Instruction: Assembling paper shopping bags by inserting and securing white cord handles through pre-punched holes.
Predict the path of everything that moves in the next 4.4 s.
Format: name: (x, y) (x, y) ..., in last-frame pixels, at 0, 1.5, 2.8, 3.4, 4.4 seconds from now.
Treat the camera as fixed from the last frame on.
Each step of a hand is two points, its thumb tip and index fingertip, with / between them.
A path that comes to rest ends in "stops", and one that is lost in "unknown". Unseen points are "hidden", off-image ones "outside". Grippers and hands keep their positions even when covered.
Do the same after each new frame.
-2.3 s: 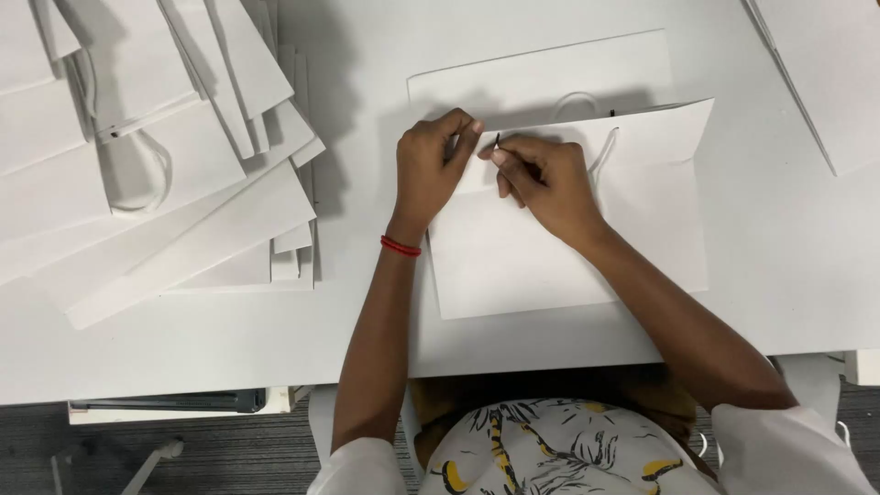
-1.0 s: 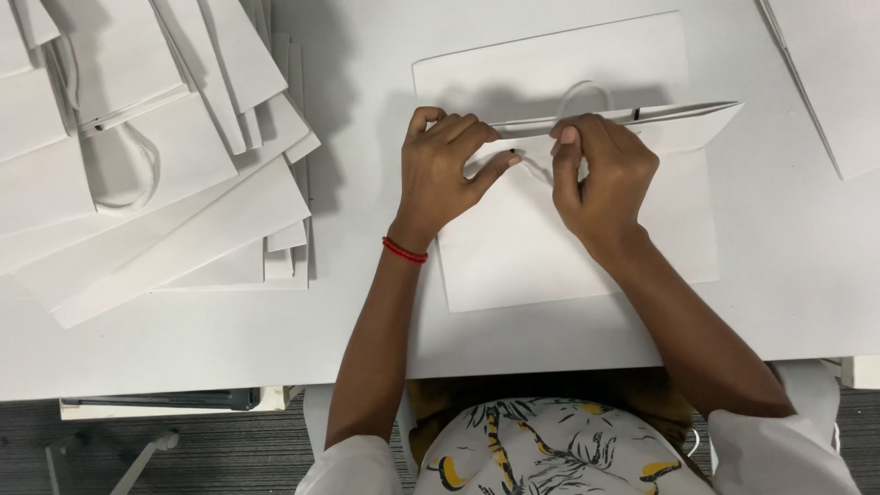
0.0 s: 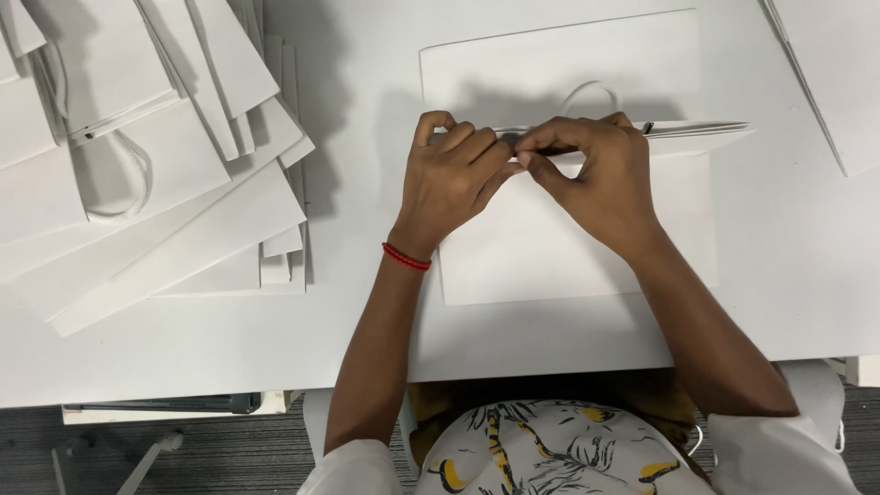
white paper bag with round logo: (575, 172) (587, 182) (580, 179) (577, 182) (587, 187)
white cord handle with black tips: (557, 168) (546, 318) (578, 276) (589, 282) (583, 292)
left hand: (528, 157)/(506, 153) (521, 150)/(504, 151) (518, 177)/(498, 196) (495, 205)/(493, 213) (503, 192)/(505, 181)
right hand: (523, 156)/(526, 150) (545, 336)/(492, 290) (686, 201)/(686, 196) (682, 205)/(688, 199) (684, 195)/(688, 186)

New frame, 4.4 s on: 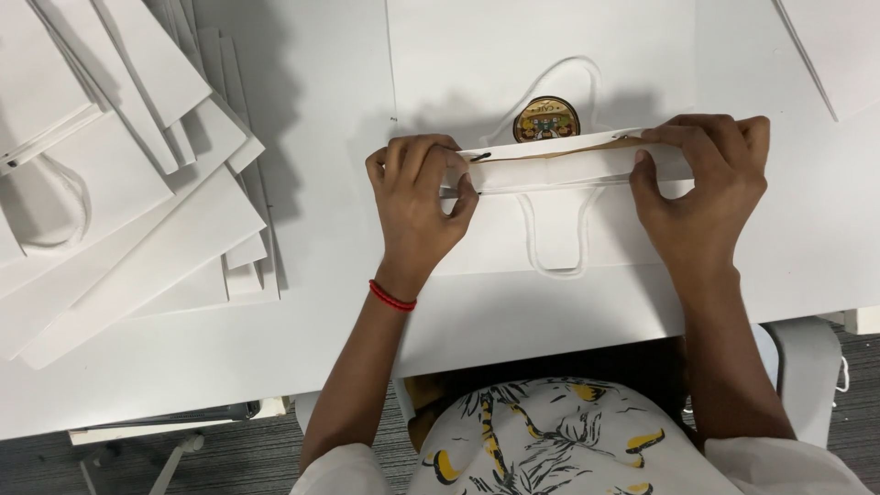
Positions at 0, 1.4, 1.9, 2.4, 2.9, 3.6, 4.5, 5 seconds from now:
white paper bag with round logo: (547, 162) (580, 152) (523, 171) (512, 171) (523, 168) (538, 176) (83, 192) hidden
white cord handle with black tips: (555, 272) (420, 69) (433, 30) (438, 25) outside (513, 7) hidden hidden
left hand: (462, 178)/(459, 167) (533, 178)/(551, 158) (541, 250)/(541, 202) (546, 247)/(527, 187) (550, 242)/(540, 189) (466, 235)/(416, 194) (31, 289)/outside unknown
right hand: (652, 157)/(654, 147) (466, 345)/(456, 304) (615, 182)/(657, 127) (579, 150)/(581, 98) (517, 43)/outside (677, 136)/(696, 117) (599, 231)/(590, 171) (686, 163)/(668, 161)

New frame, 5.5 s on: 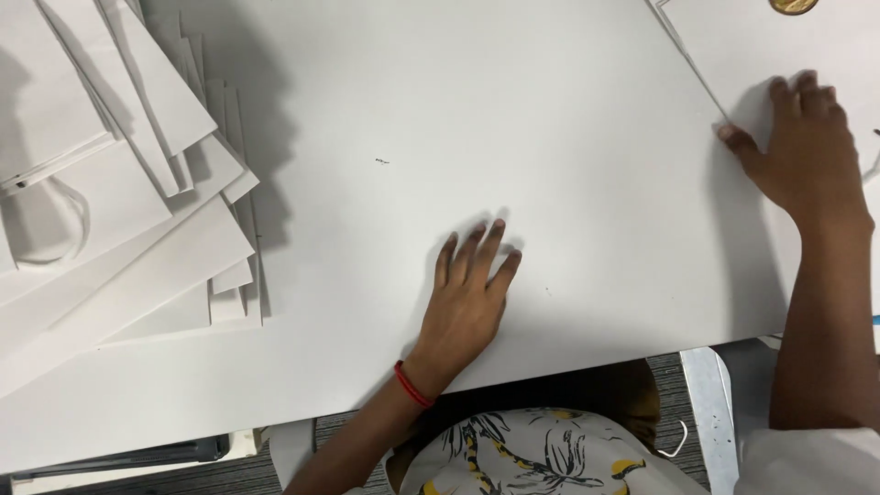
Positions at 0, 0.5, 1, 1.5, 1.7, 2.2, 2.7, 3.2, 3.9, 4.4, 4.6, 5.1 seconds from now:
white paper bag with round logo: (784, 62) (793, 52) (720, 120) (527, 191) (518, 189) (513, 190) (513, 190) (513, 190) (513, 190) (512, 189) (514, 194) (509, 196)
white cord handle with black tips: hidden hidden (791, 145) (791, 145) (791, 145) (787, 157) (758, 148) (552, 257) (566, 232) (579, 220) stops
left hand: (492, 276)/(504, 250) (510, 282)/(509, 255) (478, 268)/(482, 233) (442, 263)/(398, 210) (416, 254)/(391, 212) (432, 253)/(389, 216) (465, 260)/(435, 219) (465, 261)/(436, 219) (541, 185)/(512, 121) (549, 169)/(527, 122) (547, 168)/(534, 127) (532, 159)/(527, 146)
right hand: (733, 137)/(796, 87) (772, 99)/(801, 111) (666, 197)/(675, 194) (556, 236)/(561, 214) (637, 188)/(664, 158) (767, 139)/(761, 130) (807, 136)/(800, 134) (618, 150)/(578, 146) (584, 127)/(575, 132) (569, 146)/(571, 138) stops

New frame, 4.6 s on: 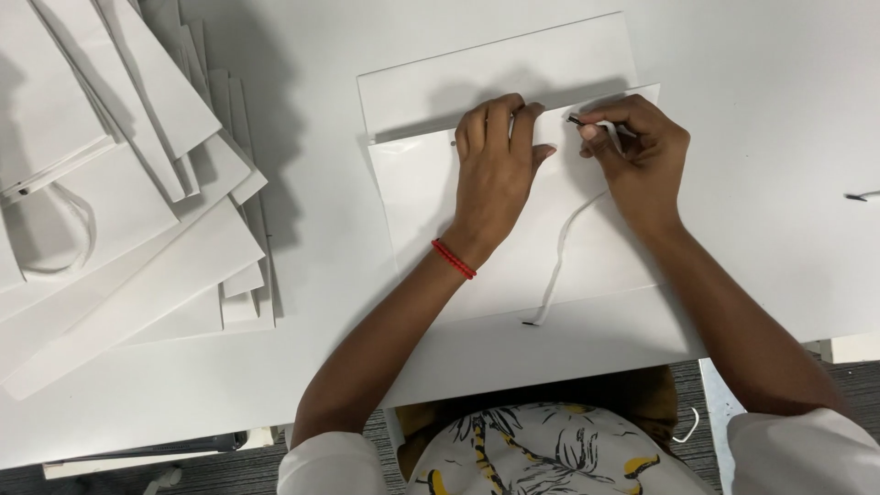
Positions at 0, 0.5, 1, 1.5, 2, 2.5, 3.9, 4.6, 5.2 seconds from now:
white paper bag with round logo: (514, 179) (509, 181) (494, 187) (491, 186) (491, 188) (495, 188) (523, 228) (507, 212) (514, 198)
white cord handle with black tips: (577, 213) (576, 215) (565, 220) (556, 225) (549, 230) (558, 229) (582, 259) (562, 248) (565, 250)
left hand: (552, 149)/(538, 105) (535, 140)/(529, 126) (511, 121)/(507, 132) (508, 124)/(506, 133) (502, 131)/(512, 136) (510, 131)/(517, 136) (563, 168)/(551, 176) (533, 144)/(524, 151) (435, 137)/(428, 146)
right hand: (582, 126)/(582, 120) (579, 122)/(581, 119) (567, 133)/(574, 125) (545, 139)/(549, 134) (533, 132)/(548, 123) (558, 114)/(563, 119) (584, 165)/(572, 150) (557, 124)/(570, 118) (542, 115)/(551, 120)

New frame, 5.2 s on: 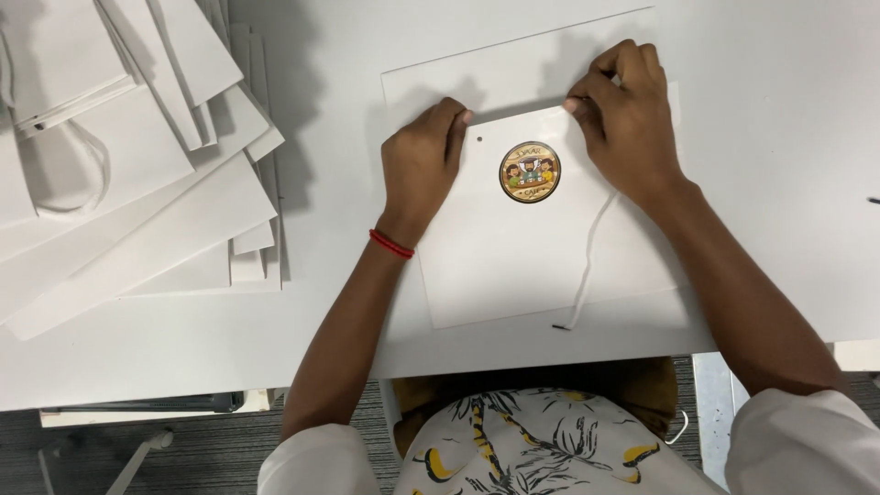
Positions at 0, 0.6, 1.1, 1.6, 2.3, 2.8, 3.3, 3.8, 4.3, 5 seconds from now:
white cord handle with black tips: (597, 224) (606, 205) (575, 228) (568, 241) (589, 193) (592, 195) (584, 182) (561, 208) (544, 163) (535, 202)
left hand: (465, 110)/(457, 120) (472, 111)/(462, 123) (476, 114)/(459, 126) (473, 109)/(455, 121) (470, 108)/(459, 124) (479, 107)/(463, 125) (482, 108)/(464, 126) (477, 109)/(464, 121) (473, 114)/(463, 126) (495, 127)/(470, 127)
right hand: (573, 100)/(582, 106) (555, 339)/(554, 307) (563, 376)/(543, 358) (547, 431)/(537, 434) (605, 106)/(614, 91) (586, 121)/(592, 114) (583, 175)/(581, 168) (544, 149)/(535, 143) (497, 133)/(497, 129) (523, 102)/(526, 99)

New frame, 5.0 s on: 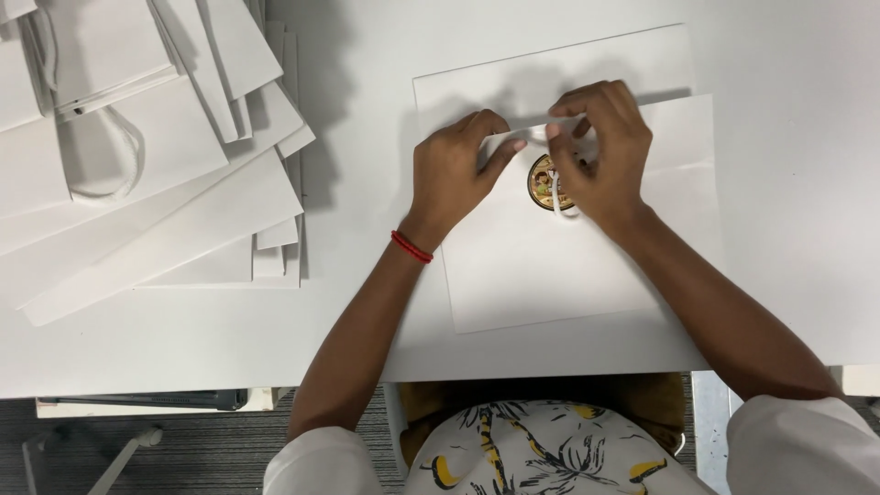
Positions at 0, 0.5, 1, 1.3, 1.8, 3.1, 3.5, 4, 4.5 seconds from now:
white paper bag with round logo: (572, 187) (582, 196) (574, 222) (576, 220) (574, 222) (566, 213) (559, 216) (616, 83) (560, 136)
white cord handle with black tips: (560, 214) (567, 224) (555, 247) (557, 246) (554, 242) (518, 264) (558, 242) (541, 55) (543, 65)
left hand: (523, 139)/(498, 137) (537, 156)/(519, 150) (550, 172)/(542, 178) (545, 169)/(537, 179) (552, 174)/(526, 168) (506, 130)/(499, 135) (519, 139)/(512, 147) (599, 240)/(617, 145) (507, 156)/(517, 136)
right hand: (554, 115)/(557, 114) (541, 141)/(543, 143) (562, 168)/(540, 152) (553, 164)/(547, 154) (547, 143)/(566, 137) (506, 318)/(507, 290) (597, 195)/(610, 158) (631, 96)/(633, 87) (600, 167)/(599, 134)

